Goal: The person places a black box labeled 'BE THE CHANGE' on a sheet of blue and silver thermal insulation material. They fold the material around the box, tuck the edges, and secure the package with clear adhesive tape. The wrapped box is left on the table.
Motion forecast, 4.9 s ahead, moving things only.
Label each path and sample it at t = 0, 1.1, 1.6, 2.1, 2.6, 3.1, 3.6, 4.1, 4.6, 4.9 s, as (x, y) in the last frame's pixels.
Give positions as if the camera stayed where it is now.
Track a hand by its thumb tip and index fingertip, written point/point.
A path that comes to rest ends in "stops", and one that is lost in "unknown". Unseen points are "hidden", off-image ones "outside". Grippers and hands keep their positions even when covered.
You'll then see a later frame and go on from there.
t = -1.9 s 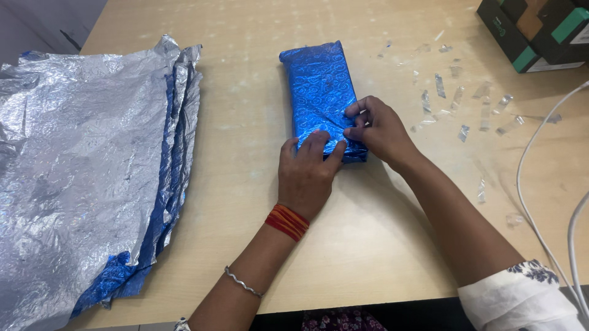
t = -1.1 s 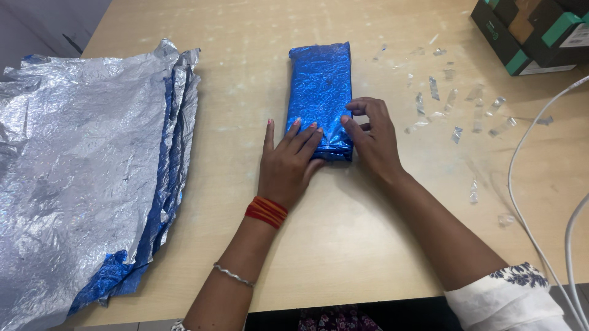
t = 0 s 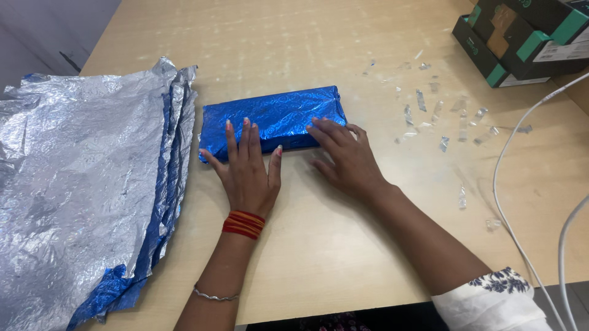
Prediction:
box wrapped in blue foil: (273, 118) (299, 127) (298, 124) stops
left hand: (279, 149)/(253, 126) (268, 145)/(280, 135) (297, 179)/(296, 150) (302, 173)/(275, 131) (286, 179)/(275, 147) (280, 172)/(262, 164) (282, 209)/(262, 211) (285, 181)/(259, 194) (291, 195)/(268, 197) (291, 214)/(264, 202)
right hand: (314, 161)/(313, 127) (340, 130)/(333, 140) (331, 169)/(323, 148) (330, 169)/(324, 149) (325, 169)/(326, 152) (320, 165)/(320, 153) (311, 165)/(316, 160) (300, 176)/(301, 149) (284, 172)/(303, 150) (281, 173)/(305, 153)

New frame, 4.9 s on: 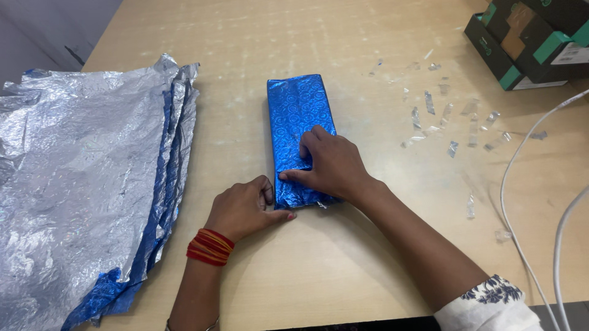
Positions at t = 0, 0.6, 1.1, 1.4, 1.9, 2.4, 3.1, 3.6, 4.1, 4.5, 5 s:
left hand: (293, 220)/(266, 206) (276, 211)/(270, 215) (288, 212)/(262, 212) (281, 217)/(271, 222) (287, 178)/(263, 187) (287, 185)/(271, 190) (291, 180)/(284, 184) (291, 179)/(289, 182) (275, 170)/(295, 181) (276, 166)/(296, 180) (283, 166)/(295, 180)
right hand: (283, 178)/(309, 158) (284, 180)/(309, 159) (285, 177)/(310, 159) (288, 174)/(309, 158) (291, 167)/(308, 158) (295, 178)/(309, 156) (298, 179)/(309, 157) (299, 189)/(304, 162) (300, 199)/(299, 171) (298, 191)/(298, 184) (298, 192)/(293, 185)

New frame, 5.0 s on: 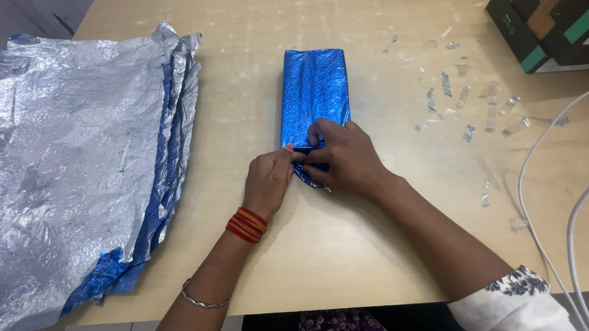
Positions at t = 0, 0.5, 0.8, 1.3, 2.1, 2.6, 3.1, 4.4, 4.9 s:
left hand: (292, 144)/(303, 159) (289, 156)/(291, 137) (290, 155)/(287, 138) (293, 153)/(289, 137) (299, 158)/(293, 141) (302, 155)/(291, 137) stops
right hand: (306, 172)/(302, 164) (311, 169)/(317, 165) (311, 181)/(313, 163) (307, 183)/(309, 177) (318, 149)/(322, 143) (384, 105)/(377, 114) (354, 143)/(373, 154) (349, 154)/(358, 148) (336, 178)/(329, 158)

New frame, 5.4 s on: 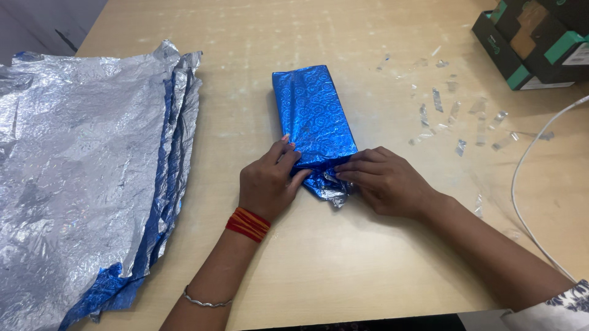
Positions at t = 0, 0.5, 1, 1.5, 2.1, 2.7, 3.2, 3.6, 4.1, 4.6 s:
left hand: (308, 173)/(297, 154) (309, 172)/(299, 156) (310, 171)/(299, 156) (310, 172)/(299, 157) (310, 172)/(300, 156) (311, 173)/(300, 157) (315, 174)/(300, 160) (319, 172)/(303, 161) (320, 173)/(304, 161) (324, 172)/(309, 159)
right hand: (360, 186)/(341, 176) (368, 194)/(374, 182) (374, 179)/(375, 174) (364, 179)/(374, 182) (341, 188)/(350, 178) (364, 176)/(378, 177) (335, 184)/(336, 179) (327, 189)/(325, 185) (349, 168)/(351, 162) (332, 188)/(331, 172)

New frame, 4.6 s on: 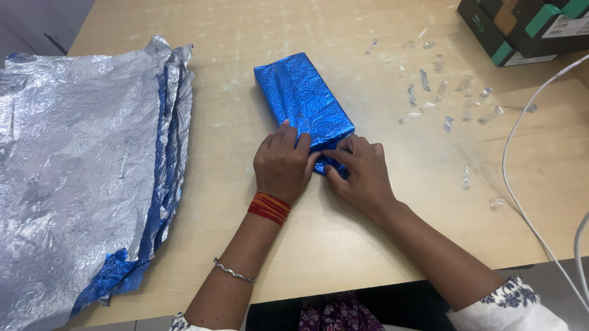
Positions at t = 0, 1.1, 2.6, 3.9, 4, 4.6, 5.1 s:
box wrapped in blue foil: (303, 102) (304, 103) (320, 96) stops
left hand: (319, 154)/(304, 141) (322, 155)/(305, 143) (308, 147)/(305, 134) (315, 150)/(311, 138) stops
right hand: (328, 169)/(327, 154) (354, 146)/(346, 138) (334, 155)/(342, 148) (375, 153)/(364, 143) (382, 163)/(369, 154) (362, 159)/(354, 152) (343, 153)/(339, 149)

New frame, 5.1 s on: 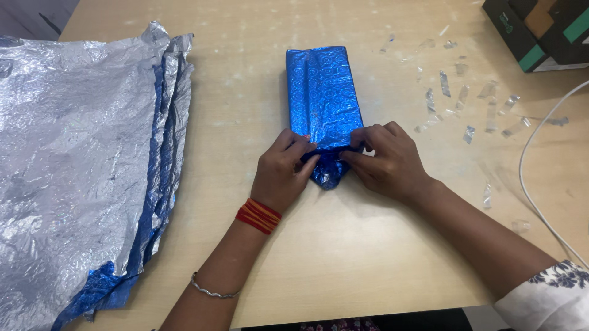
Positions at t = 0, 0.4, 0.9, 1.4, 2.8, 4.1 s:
left hand: (318, 158)/(313, 144) (318, 157)/(314, 141) (317, 158)/(314, 144) (329, 181)/(330, 157) (329, 167)/(323, 168) (322, 161)/(319, 163)
right hand: (348, 161)/(344, 157) (343, 163)/(349, 158) (346, 178)/(346, 166) (348, 170)/(347, 162) (343, 173)/(348, 163) (340, 170)/(350, 161)

